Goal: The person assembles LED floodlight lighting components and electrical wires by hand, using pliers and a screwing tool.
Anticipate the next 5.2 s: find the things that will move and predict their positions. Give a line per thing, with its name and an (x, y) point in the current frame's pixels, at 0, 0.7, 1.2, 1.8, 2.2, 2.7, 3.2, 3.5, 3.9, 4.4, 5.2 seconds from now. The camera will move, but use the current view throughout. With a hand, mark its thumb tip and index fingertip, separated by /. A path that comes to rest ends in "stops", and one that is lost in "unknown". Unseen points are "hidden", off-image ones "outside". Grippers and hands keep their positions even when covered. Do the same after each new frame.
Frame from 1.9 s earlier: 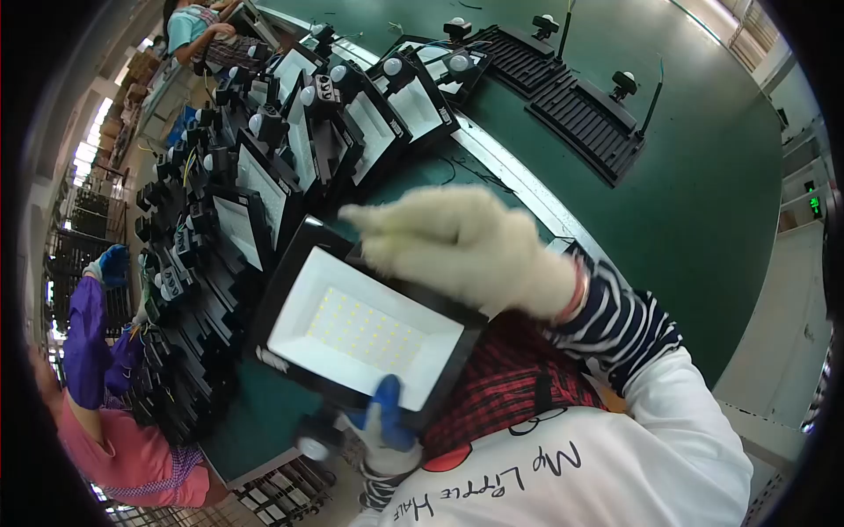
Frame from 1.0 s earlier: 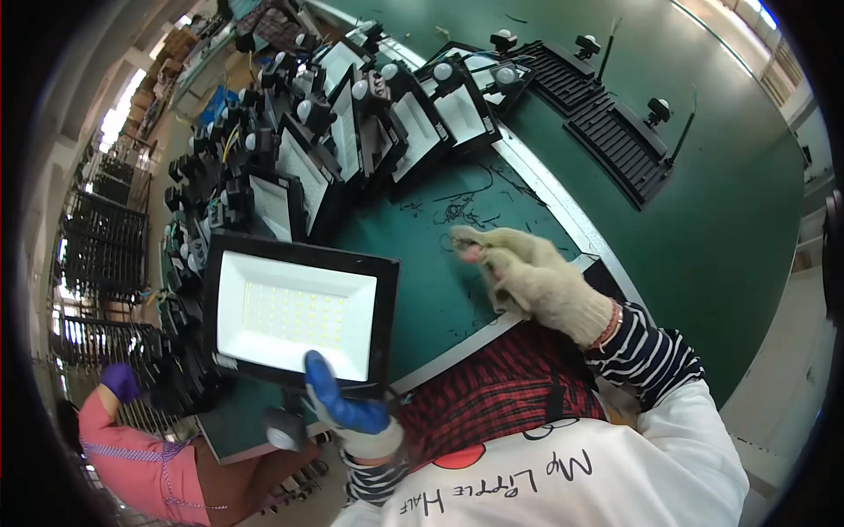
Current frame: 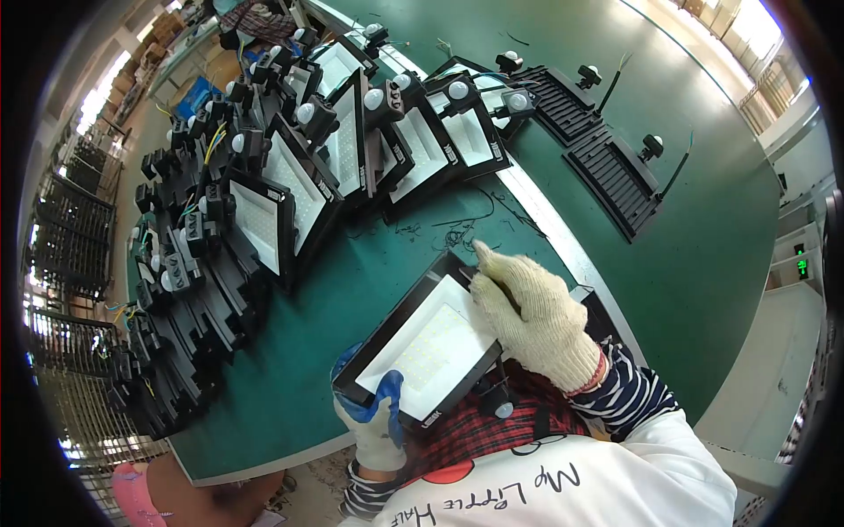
black LED floodlight with motion sensor: (425, 345) (425, 340) (429, 340) (424, 339) (429, 365) (456, 373) (461, 363) (439, 345) (438, 340) (430, 337) (425, 343)
small metal blade tool: hidden (448, 237) (444, 237) (439, 236) (482, 249) (573, 279) (537, 251) (525, 241) (487, 196) (484, 246) (441, 312)
left hand: (389, 377)/(358, 349) (386, 370)/(352, 338) (389, 356)/(360, 331) (398, 367)/(365, 325) (398, 362)/(367, 328) (441, 410)/(398, 371) (432, 397)/(383, 358) (394, 363)/(366, 333) (398, 360)/(364, 328) (389, 352)/(366, 323) (392, 352)/(362, 316)
right hand: (480, 291)/(482, 251) (453, 249)/(442, 230) (422, 264)/(410, 243) (456, 251)/(441, 234) (373, 333)/(357, 312) (576, 227)/(548, 178) (563, 359)/(547, 307) (508, 262)/(510, 241) (493, 225)/(513, 227) (494, 249)/(495, 234) (454, 331)/(444, 294)

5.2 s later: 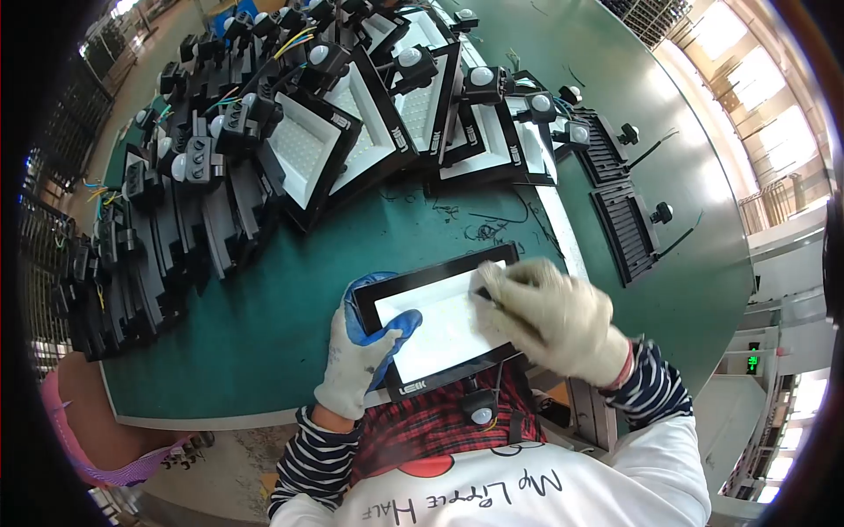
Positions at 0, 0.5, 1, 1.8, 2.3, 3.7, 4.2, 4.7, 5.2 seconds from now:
black LED floodlight with motion sensor: (442, 324) (446, 320) (448, 317) (444, 319) (441, 313) (535, 394) (500, 374) (490, 325) (515, 399)
small metal blade tool: (487, 295) (510, 288) hidden hidden hidden (630, 293) hidden hidden hidden
left hand: (406, 326)/(378, 281) (407, 327)/(380, 289) (408, 322)/(379, 283) (397, 319)/(365, 285) (399, 324)/(369, 278) (455, 434)/(390, 390) (446, 429)/(452, 422) (441, 422)/(472, 433) (467, 492)/(496, 486)
right hand: (497, 316)/(493, 279) (520, 296)/(516, 265) (525, 300)/(520, 276) (511, 369)/(517, 346) (527, 339)/(527, 309) (644, 273)/(625, 266) (691, 266)/(670, 250) (666, 254)/(622, 267) (506, 271)/(502, 304)

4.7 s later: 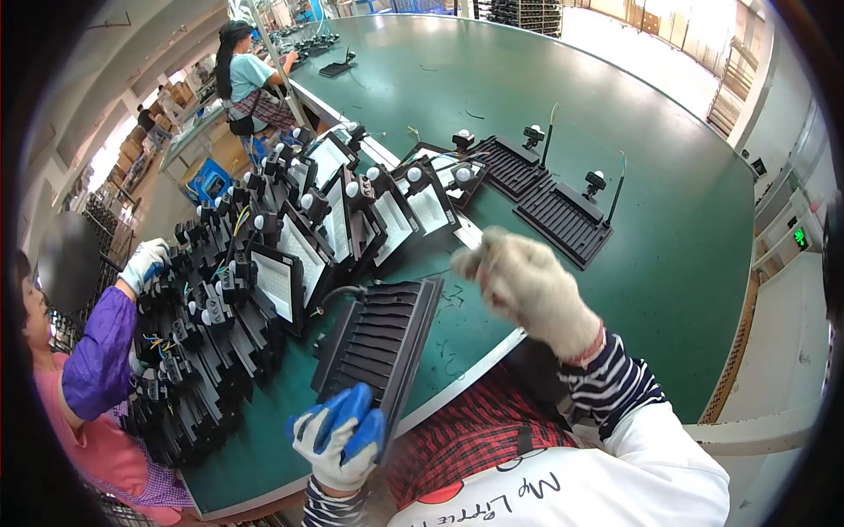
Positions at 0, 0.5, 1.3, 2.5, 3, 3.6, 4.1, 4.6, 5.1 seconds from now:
black LED floodlight with motion sensor: (380, 349) (445, 403) (425, 374) (439, 381) (436, 382) (446, 382) (420, 378) (558, 315) (619, 269)
small metal blade tool: hidden hidden hidden (424, 327) (433, 306) (456, 324) (472, 336) hidden hidden
left hand: (379, 423)/(383, 421) (435, 485)/(462, 477) (396, 431)/(417, 427) (433, 325)/(425, 296) (432, 331)/(417, 310) (439, 348)/(438, 320) (392, 310)/(367, 288) (463, 314)/(445, 251) (439, 257)/(441, 206)
right hand: (485, 242)/(467, 271) (396, 313)/(415, 336) (359, 321)/(350, 304) (437, 320)/(411, 302) (418, 302)/(413, 291) (445, 299)/(435, 300) (454, 342)/(464, 305) (607, 288)/(625, 249) (663, 266)/(671, 272)

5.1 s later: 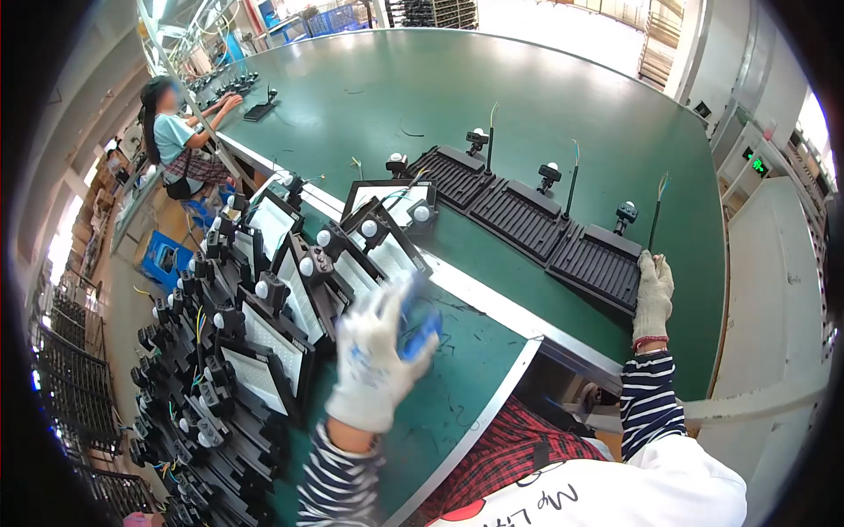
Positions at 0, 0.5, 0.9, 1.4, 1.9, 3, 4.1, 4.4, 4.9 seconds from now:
black LED floodlight with motion sensor: (600, 267) (588, 266) (533, 219) (494, 194) (453, 169) stops
black LED floodlight with motion sensor: (389, 204) (401, 212) (395, 183) (462, 120) (385, 421) (394, 419) (421, 426) (434, 429) (435, 454)
black LED floodlight with motion sensor: (521, 220) (521, 220) (463, 174) (423, 159) (386, 148) stops
black LED floodlight with motion sensor: (451, 177) (451, 177) (405, 141) (367, 137) (336, 134) stops
small metal blade tool: hidden hidden hidden (521, 160) (455, 316) (443, 385) (399, 373) (407, 380) (420, 390)
left hand: (424, 329)/(411, 274) (408, 173)/(383, 158) (388, 147)/(372, 137) (365, 104)/(360, 101) (413, 464)/(414, 443) (418, 469)/(414, 447) (422, 466)/(406, 442) (430, 470)/(400, 440) (422, 490)/(401, 446)
right hand: (644, 253)/(651, 254) (629, 253)/(640, 250) (572, 193)/(584, 194) (503, 171)/(501, 148) (464, 325)/(464, 312) (437, 394)/(431, 368) (409, 378)/(381, 363) (352, 424)/(327, 407) (428, 419)/(394, 373)

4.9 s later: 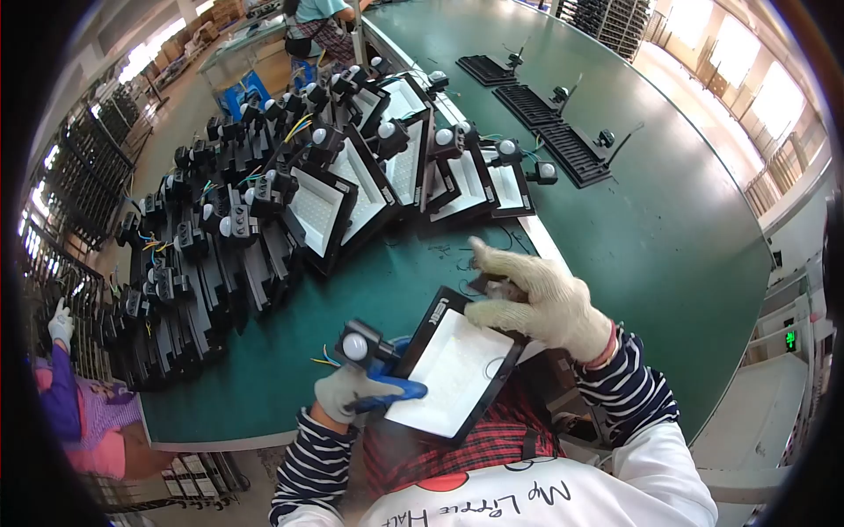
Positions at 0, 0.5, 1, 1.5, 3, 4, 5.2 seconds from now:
black LED floodlight with motion sensor: (451, 369) (422, 326) (465, 342) (463, 376) (484, 420) (456, 372) (425, 352)
small metal blade tool: (493, 287) (504, 291) (514, 294) (523, 298) hidden (541, 312) hidden
left hand: (421, 397)/(421, 345) (367, 374)/(393, 352) (440, 383)/(436, 361) (440, 392)/(430, 346) (477, 419)/(490, 370) (426, 399)/(404, 370) (387, 401)/(348, 364)
right hand: (484, 318)/(476, 260) (519, 309)/(512, 276) (524, 322)/(526, 288) (523, 309)/(513, 285) (502, 370)/(480, 362) (546, 315)/(541, 293) (551, 305)/(539, 269)

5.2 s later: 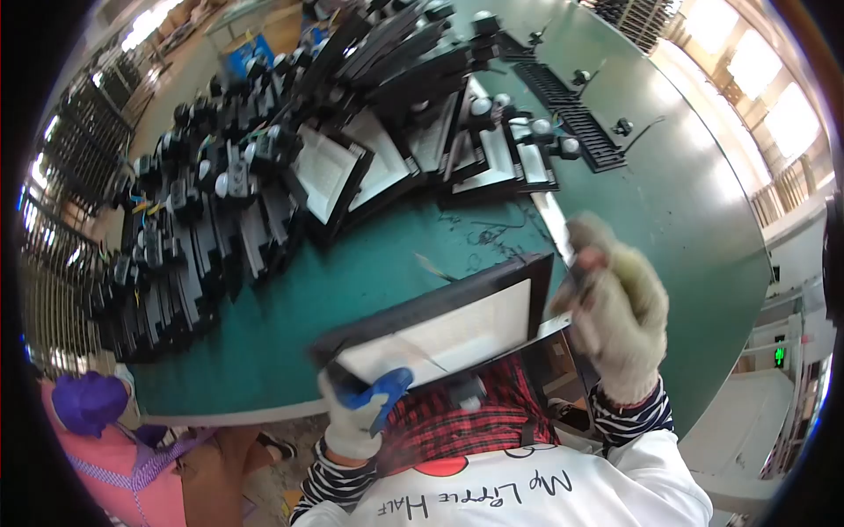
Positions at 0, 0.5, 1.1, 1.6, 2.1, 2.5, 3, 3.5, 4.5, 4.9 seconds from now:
black LED floodlight with motion sensor: (435, 329) (469, 331) (481, 322) (496, 360) (482, 361) (456, 333) (492, 324) (496, 331) (435, 318) (435, 307)
small metal blade tool: hidden (600, 248) (629, 284) (545, 272) (461, 261) (474, 267) (490, 274) (505, 280) hidden hidden
left hand: (393, 380)/(351, 339) (439, 386)/(404, 353) (436, 376)/(442, 369) (452, 413)/(482, 409) (430, 382)/(462, 390) (393, 338)/(430, 333) (474, 294)/(472, 262) (485, 302)/(488, 270) (536, 292)/(538, 241) (570, 297)/(581, 247)
right hand: (586, 290)/(575, 251) (627, 256)/(600, 221) (653, 239)/(610, 227) (553, 229)/(524, 237) (458, 287)/(438, 256) (486, 204)/(477, 180) (505, 236)/(495, 219) (511, 277)/(496, 241) (555, 287)/(572, 249) (524, 304)/(531, 274)

